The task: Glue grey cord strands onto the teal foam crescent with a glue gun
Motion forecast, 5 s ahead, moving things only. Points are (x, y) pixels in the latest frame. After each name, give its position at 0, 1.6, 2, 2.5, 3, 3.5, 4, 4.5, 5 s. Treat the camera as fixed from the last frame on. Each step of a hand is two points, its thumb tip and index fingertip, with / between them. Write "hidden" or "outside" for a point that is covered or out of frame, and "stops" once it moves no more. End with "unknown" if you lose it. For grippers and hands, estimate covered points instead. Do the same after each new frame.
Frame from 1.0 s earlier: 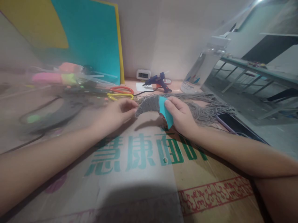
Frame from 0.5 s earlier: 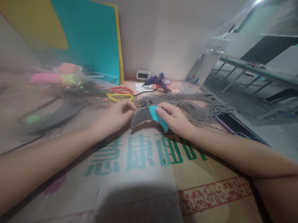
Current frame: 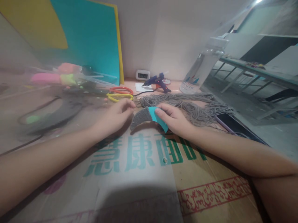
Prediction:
teal foam crescent partly wrapped in grey cord: (149, 114) (149, 114) (149, 114) (150, 112) (147, 115) (150, 125) (150, 125) (152, 126) (147, 115)
right hand: (155, 110)/(156, 118) (155, 110)/(156, 118) (155, 110)/(157, 119) (156, 109)/(156, 117) (153, 113)/(156, 122) (152, 118)/(147, 107) (150, 116)/(153, 116) (150, 114)/(150, 115) (153, 114)/(156, 120)

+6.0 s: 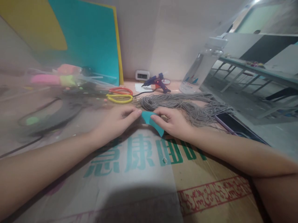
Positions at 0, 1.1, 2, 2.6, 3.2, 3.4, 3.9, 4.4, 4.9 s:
left hand: (142, 112)/(137, 123) (141, 113)/(137, 117) (141, 111)/(139, 113) (142, 112)/(138, 117) (136, 107)/(136, 105) (138, 109)/(136, 102) (138, 108)/(136, 102) (139, 111)/(137, 107) (139, 112)/(139, 113)
right hand: (152, 117)/(153, 121) (152, 117)/(152, 121) (151, 117)/(158, 123) (151, 116)/(158, 123) (159, 113)/(149, 111) (156, 116)/(149, 106) (162, 123)/(150, 99) (167, 88)/(166, 81) (158, 89)/(160, 87)

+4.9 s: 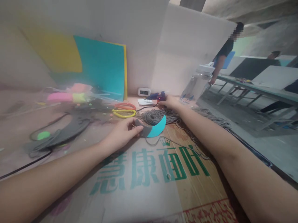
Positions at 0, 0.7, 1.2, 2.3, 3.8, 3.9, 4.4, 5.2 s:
teal foam crescent partly wrapped in grey cord: (151, 131) (146, 127) (148, 118) stops
dark blue glue gun: (157, 97) (182, 111) (172, 127) (170, 128) (171, 128) stops
left hand: (143, 127)/(142, 127) (138, 119)/(135, 123) (140, 121)/(137, 120) (140, 119)/(136, 121) stops
right hand: (159, 104)/(161, 102) (172, 117)/(172, 118) (165, 133)/(166, 133) (164, 133)/(170, 134) (163, 133)/(170, 134) (164, 133)/(170, 134) (164, 131)/(171, 132) (165, 130)/(169, 129)

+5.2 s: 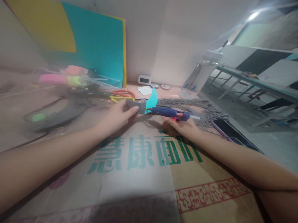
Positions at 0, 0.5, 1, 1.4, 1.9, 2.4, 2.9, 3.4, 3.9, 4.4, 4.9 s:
teal foam crescent partly wrapped in grey cord: (147, 107) (147, 107) (147, 108) (148, 109) (148, 110) (149, 111) (152, 115) (152, 116) (151, 113) (152, 115) (146, 105)
dark blue glue gun: (170, 113) (171, 113) (171, 112) (172, 112) (172, 112) (177, 109) (183, 89) (160, 81) (158, 85) stops
grey cord strand: (150, 126) (150, 126) (150, 126) (150, 126) (150, 126) (150, 126) (150, 126) (150, 126) (150, 126) (150, 126) (152, 115)
right hand: (163, 118)/(167, 118) (162, 117)/(166, 116) (163, 116)/(168, 115) (164, 115)/(169, 114) (164, 115)/(170, 113) (168, 113)/(169, 117) (179, 90)/(174, 98) (158, 86)/(158, 85) (171, 81)/(172, 81) (159, 112)/(161, 116) (154, 117)/(151, 116)

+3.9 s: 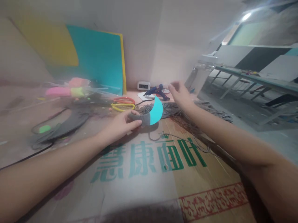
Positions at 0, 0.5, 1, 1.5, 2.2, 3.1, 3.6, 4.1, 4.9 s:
teal foam crescent partly wrapped in grey cord: (151, 118) (152, 120) (146, 111) (146, 113) (153, 128) (155, 133) (157, 137) (158, 144) (151, 116)
grey cord strand: (155, 139) (155, 139) (152, 121) (152, 128) (154, 126) (156, 126) (158, 123) (159, 128) (157, 122)
left hand: (143, 122)/(138, 120) (142, 124)/(141, 122) (142, 118)/(136, 119) (141, 118)/(135, 118) (146, 129)/(143, 128) (147, 132)/(147, 130) (148, 134)/(148, 133) (147, 139)/(148, 140) (144, 123)/(141, 123)
right hand: (169, 85)/(170, 85) (159, 117)/(161, 121) (154, 122)/(151, 121) (155, 129)/(153, 129) (158, 124)/(156, 126) (159, 120)/(157, 122) (161, 115)/(160, 117) (158, 121)/(159, 121) (156, 119)/(159, 125)

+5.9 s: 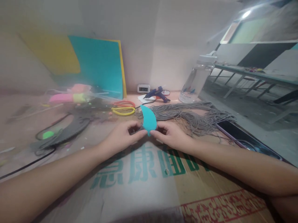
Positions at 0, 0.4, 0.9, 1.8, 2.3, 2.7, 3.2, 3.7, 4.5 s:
grey cord strand: hidden hidden hidden (153, 130) (152, 131) (153, 129) (158, 129) (151, 123) (155, 122)
left hand: (147, 131)/(141, 135) (147, 130)/(142, 136) (146, 130)/(143, 135) (145, 129)/(143, 134) (146, 130)/(143, 135) (145, 127)/(142, 133) (146, 130)/(143, 136) (143, 123)/(142, 128) (142, 123)/(141, 127)
right hand: (151, 132)/(154, 137) (151, 132)/(155, 138) (152, 128)/(154, 132) (153, 130)/(154, 135) (152, 131)/(154, 134) (153, 129)/(154, 134) (156, 123)/(157, 128) (160, 126)/(153, 124) (163, 118)/(157, 120)

